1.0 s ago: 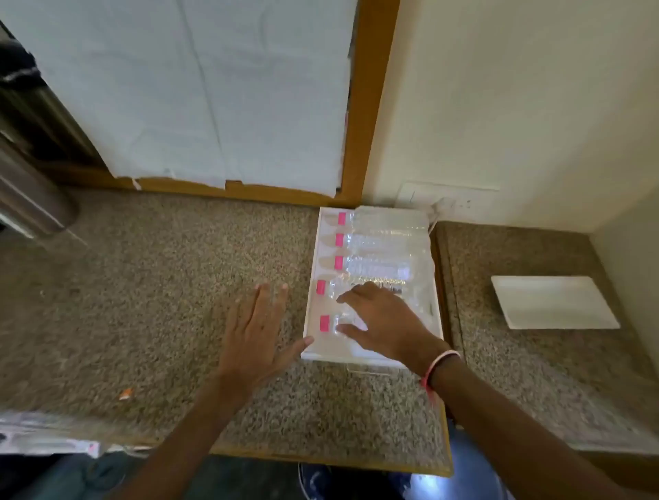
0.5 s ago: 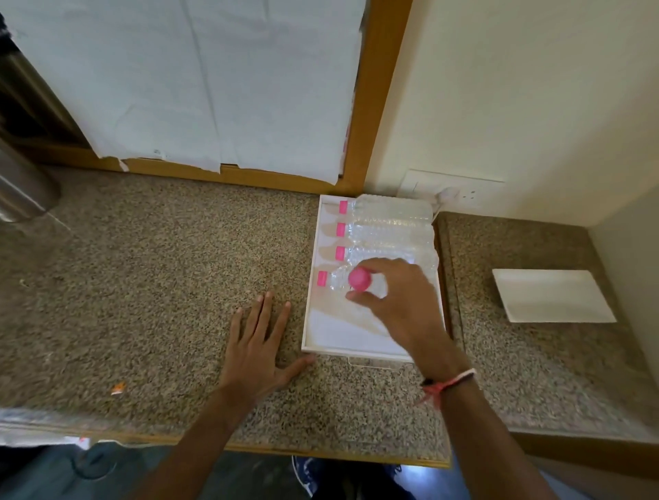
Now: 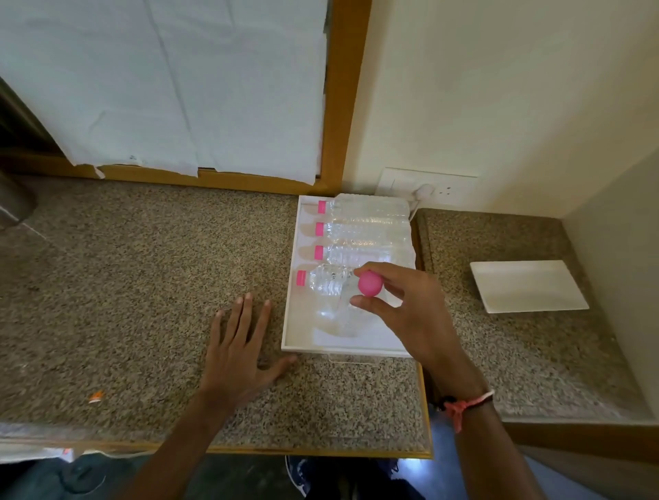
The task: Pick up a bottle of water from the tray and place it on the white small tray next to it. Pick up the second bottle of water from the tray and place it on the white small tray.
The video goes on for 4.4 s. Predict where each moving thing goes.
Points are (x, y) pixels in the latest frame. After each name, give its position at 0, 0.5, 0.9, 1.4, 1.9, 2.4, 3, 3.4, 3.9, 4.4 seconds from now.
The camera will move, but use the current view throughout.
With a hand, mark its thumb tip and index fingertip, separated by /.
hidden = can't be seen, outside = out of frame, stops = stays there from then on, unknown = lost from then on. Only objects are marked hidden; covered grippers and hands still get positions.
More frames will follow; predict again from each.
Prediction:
clear water bottle with pink cap: (356, 304) (491, 278) (562, 260) (529, 276) stops
left hand: (293, 358)/(265, 308) (412, 316)/(373, 258) (513, 316)/(472, 262) (499, 326)/(460, 288) (495, 327)/(460, 288) (501, 320)/(462, 273) (339, 324)/(296, 271) (279, 353)/(246, 302) (277, 361)/(246, 313) (276, 360)/(246, 311)
right hand: (351, 301)/(354, 273) (527, 266)/(528, 240) (590, 250)/(592, 228) (555, 269)/(551, 247) (558, 266)/(555, 246) (588, 234)/(581, 210) (376, 272)/(369, 258) (301, 293)/(300, 273) (336, 263)/(342, 239) (330, 270)/(335, 245)

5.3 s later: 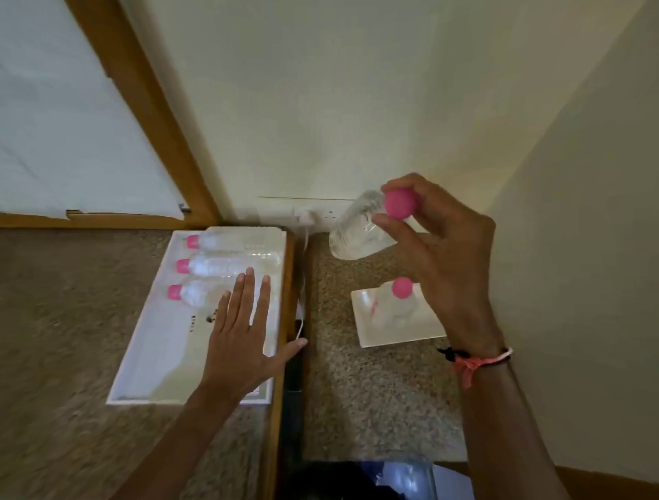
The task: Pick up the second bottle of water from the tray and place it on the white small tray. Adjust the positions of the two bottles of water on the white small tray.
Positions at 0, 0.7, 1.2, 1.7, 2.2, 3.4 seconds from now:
clear water bottle with pink cap: (392, 305) (392, 305) (392, 305) (392, 305) (392, 305) (379, 313)
clear water bottle with pink cap: (368, 225) (459, 276) (450, 290) (443, 295) (443, 295) (439, 310)
left hand: (303, 337)/(266, 278) (377, 362)/(338, 314) (375, 368)/(338, 320) (351, 320)/(342, 308) (364, 318)/(361, 315) (364, 328)/(357, 322)
right hand: (378, 214)/(389, 189) (463, 273)/(465, 250) (455, 285)/(457, 261) (481, 265)/(475, 262) (456, 294)/(455, 286) (458, 311)/(456, 300)

